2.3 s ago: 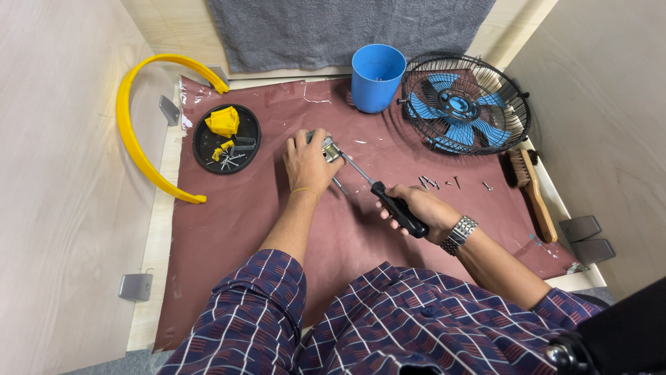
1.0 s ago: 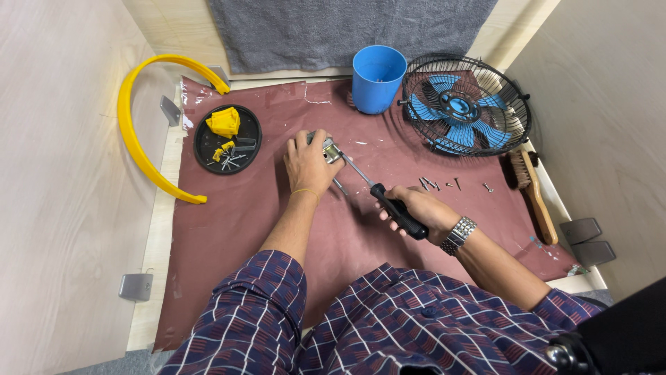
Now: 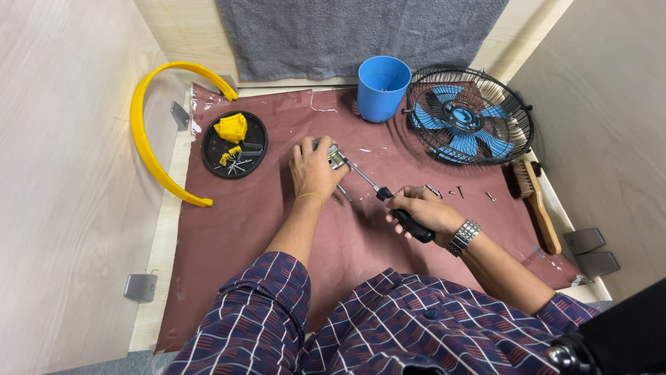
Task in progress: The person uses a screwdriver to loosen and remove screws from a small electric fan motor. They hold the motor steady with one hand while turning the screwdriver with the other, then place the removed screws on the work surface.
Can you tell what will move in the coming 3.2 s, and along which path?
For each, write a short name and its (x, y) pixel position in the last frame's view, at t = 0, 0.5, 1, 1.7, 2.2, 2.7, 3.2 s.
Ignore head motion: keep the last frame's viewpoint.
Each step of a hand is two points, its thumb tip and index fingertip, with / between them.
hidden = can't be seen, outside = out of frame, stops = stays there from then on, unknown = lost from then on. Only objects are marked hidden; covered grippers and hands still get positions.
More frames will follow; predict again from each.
black-handled screwdriver: (395, 205) (398, 197) (400, 204) (399, 210) (402, 213) stops
long silver screw: hidden (347, 161) (354, 164) (356, 175) (351, 178) (361, 151) (369, 155)
left hand: (346, 168)/(334, 145) (347, 168)/(334, 144) (350, 167)/(335, 146) (332, 147)/(330, 146) (326, 134)/(323, 132) (341, 136)/(338, 128) (366, 161)/(366, 156)
right hand: (389, 200)/(390, 208) (399, 208)/(409, 193) (400, 217)/(412, 206) (399, 221)/(410, 205) (358, 181)/(360, 175) (365, 156)/(366, 152) (386, 162)/(383, 160)

